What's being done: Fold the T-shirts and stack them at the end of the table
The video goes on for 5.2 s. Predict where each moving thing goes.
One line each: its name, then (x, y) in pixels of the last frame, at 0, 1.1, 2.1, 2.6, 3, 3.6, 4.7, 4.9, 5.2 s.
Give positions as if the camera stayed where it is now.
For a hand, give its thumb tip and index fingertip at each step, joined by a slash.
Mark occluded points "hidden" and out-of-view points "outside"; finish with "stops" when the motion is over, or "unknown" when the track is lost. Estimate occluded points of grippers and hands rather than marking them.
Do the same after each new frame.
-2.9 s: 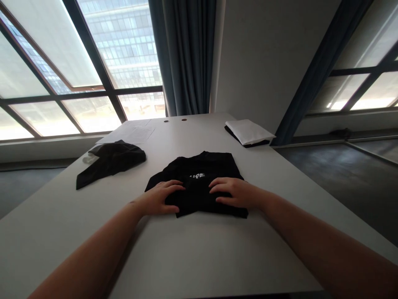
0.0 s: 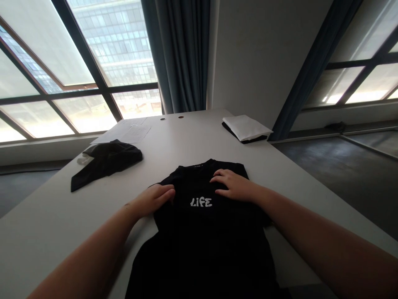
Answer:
black T-shirt with white lettering: (201, 226) (205, 233) (204, 231) (205, 230) (204, 230) (201, 225) stops
left hand: (176, 192)/(172, 203) (170, 187)/(169, 190) (181, 177)/(183, 176) (195, 180)/(196, 168) (194, 182)/(195, 170) unknown
right hand: (216, 192)/(210, 184) (217, 181)/(216, 178) (219, 172)/(215, 169) (217, 174)/(215, 162) (215, 181)/(213, 169) (219, 194)/(216, 184) (243, 173)/(238, 164) (252, 172)/(249, 163) (232, 171)/(230, 163)

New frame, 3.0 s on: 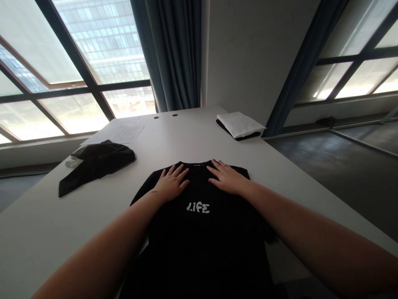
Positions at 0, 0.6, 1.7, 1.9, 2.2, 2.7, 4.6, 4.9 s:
black T-shirt with white lettering: (199, 229) (195, 225) stops
right hand: (209, 180)/(208, 167) (213, 193)/(210, 183) (237, 171)/(232, 162) (246, 170)/(243, 161) (226, 169)/(224, 161) (216, 173)/(218, 162) stops

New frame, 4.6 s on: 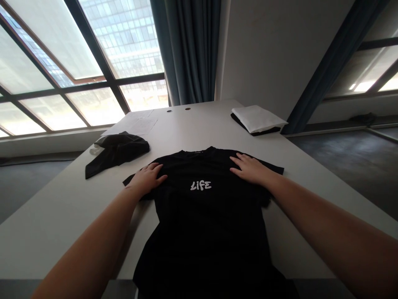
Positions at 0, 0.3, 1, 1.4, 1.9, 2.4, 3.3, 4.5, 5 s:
black T-shirt with white lettering: (205, 213) (205, 214) (207, 212) (207, 210) (208, 209) (205, 203) (204, 196) (201, 202) (202, 203)
left hand: (165, 175)/(162, 166) (165, 175)/(163, 164) (173, 176)/(169, 164) (171, 174)/(169, 163) (164, 170)/(160, 161) (158, 167)/(154, 161) (150, 169)/(147, 162) (142, 167)/(133, 165) (136, 166)/(131, 166)
right hand: (230, 169)/(231, 157) (229, 167)/(230, 156) (222, 171)/(224, 159) (228, 166)/(230, 155) (203, 163)/(202, 152) (193, 158)/(193, 149) (193, 151)/(192, 144) (252, 160)/(257, 152) (256, 156)/(258, 154)

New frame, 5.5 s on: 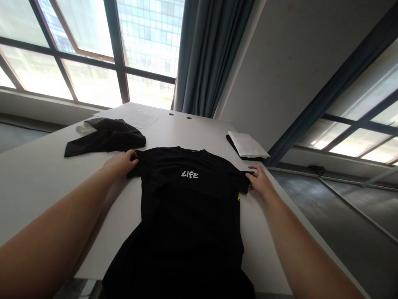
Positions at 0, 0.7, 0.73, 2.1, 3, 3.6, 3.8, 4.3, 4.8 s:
left hand: (138, 160)/(135, 157) (141, 163)/(137, 161) (141, 163)/(137, 161) (169, 179)/(174, 157) (166, 176)/(167, 169) (135, 159)/(129, 157) (146, 164)/(143, 162) (137, 159)/(135, 157) (165, 174)/(173, 157)

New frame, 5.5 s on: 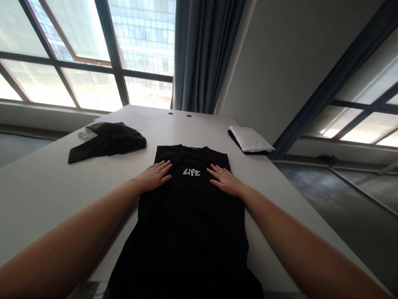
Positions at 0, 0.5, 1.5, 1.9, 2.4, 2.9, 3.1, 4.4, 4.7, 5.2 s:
black T-shirt with white lettering: (190, 208) (189, 204) (188, 199) (188, 189) (189, 182) (191, 180) (192, 179) (192, 182) (192, 180) (189, 184)
left hand: (170, 177)/(172, 165) (169, 174)/(173, 164) (162, 149)/(162, 145) (165, 143)/(164, 139) (190, 150)/(190, 145) (196, 172)/(200, 161) (198, 177)/(204, 168) (197, 169)/(199, 159) (184, 185)/(190, 173) (150, 176)/(149, 167)
right hand: (210, 181)/(206, 169) (209, 175)/(205, 165) (226, 152)/(223, 151) (223, 146)/(220, 145) (198, 148)/(197, 143) (198, 150)/(196, 144) (198, 149)/(196, 144) (204, 147)/(205, 142) (200, 155)/(198, 148) (206, 204)/(199, 185)

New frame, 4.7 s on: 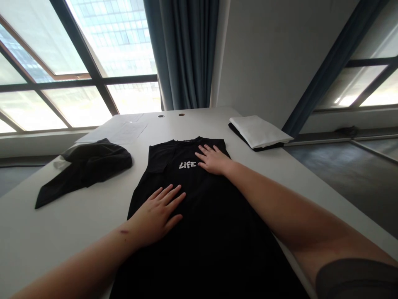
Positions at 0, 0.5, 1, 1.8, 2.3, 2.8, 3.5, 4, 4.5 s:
black T-shirt with white lettering: (192, 203) (186, 215) (189, 221) (188, 231) (187, 254) (187, 258) (184, 231) (184, 235) (184, 231)
left hand: (180, 217)/(187, 195) (134, 211)/(133, 196) (128, 217)/(133, 206) (104, 252)/(111, 235) outside/(116, 289) outside (131, 230)/(134, 206) (155, 220)/(156, 205) (164, 219)/(166, 197)
right hand: (197, 165)/(194, 155) (212, 245)/(201, 214) (250, 200)/(248, 190) (257, 233)/(251, 212) outside/(266, 286) outside/(274, 296) (245, 191)/(245, 187) (249, 194)/(245, 194) (247, 208)/(249, 207)

